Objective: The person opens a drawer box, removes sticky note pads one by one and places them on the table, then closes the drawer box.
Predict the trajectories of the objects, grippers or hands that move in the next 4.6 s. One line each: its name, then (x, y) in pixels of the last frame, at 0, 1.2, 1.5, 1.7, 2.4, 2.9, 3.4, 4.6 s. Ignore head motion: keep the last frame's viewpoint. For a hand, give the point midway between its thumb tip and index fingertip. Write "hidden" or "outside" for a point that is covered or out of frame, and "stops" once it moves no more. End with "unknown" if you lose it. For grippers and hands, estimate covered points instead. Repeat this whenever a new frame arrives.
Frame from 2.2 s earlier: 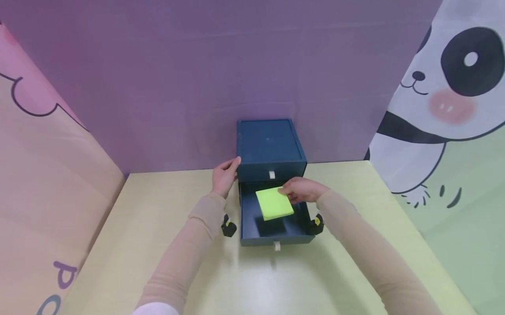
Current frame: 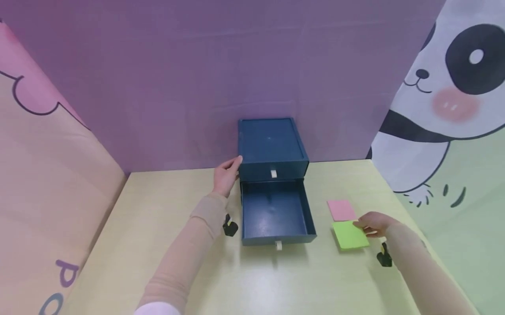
right hand: (355, 226) (359, 229) (359, 227) (359, 227) (355, 221) (337, 196) (319, 191) (275, 263)

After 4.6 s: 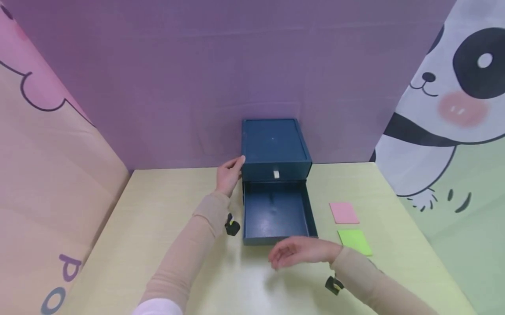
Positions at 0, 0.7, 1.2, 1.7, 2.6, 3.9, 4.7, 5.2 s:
dark blue drawer with white pull tab: (279, 239) (279, 239) (279, 239) (280, 240) (281, 234) (280, 229) (280, 221) (279, 216)
right hand: (275, 263) (283, 262) (280, 255) (279, 253) (281, 248) (280, 242) (279, 232) (278, 226)

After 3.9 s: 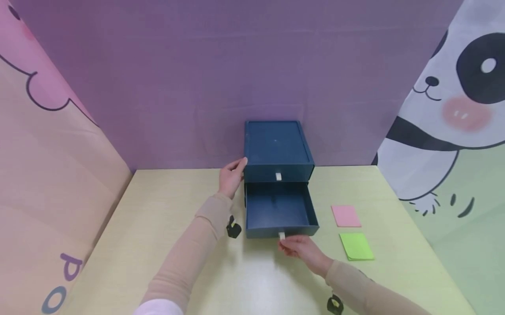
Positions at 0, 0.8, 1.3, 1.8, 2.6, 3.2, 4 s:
dark blue drawer with white pull tab: (282, 231) (281, 223) (280, 218) (279, 215) (278, 208) (277, 202) (276, 197)
right hand: (281, 243) (281, 234) (280, 228) (278, 224) (277, 217) (276, 211) (275, 205)

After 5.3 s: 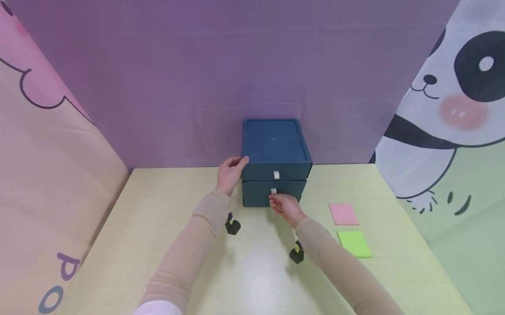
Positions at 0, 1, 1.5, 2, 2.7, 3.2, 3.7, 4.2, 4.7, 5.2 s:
right hand: (272, 196) (272, 194) (273, 195) (275, 202) (275, 208) stops

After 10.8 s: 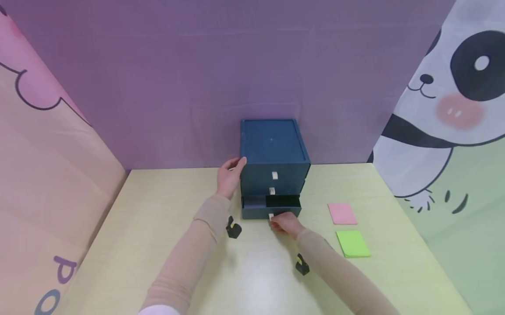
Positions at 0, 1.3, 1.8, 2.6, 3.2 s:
dark blue drawer with white pull tab: (271, 212) (272, 217) (272, 220) (272, 225) (273, 228)
right hand: (272, 221) (273, 225) (272, 229) (273, 235) (274, 238)

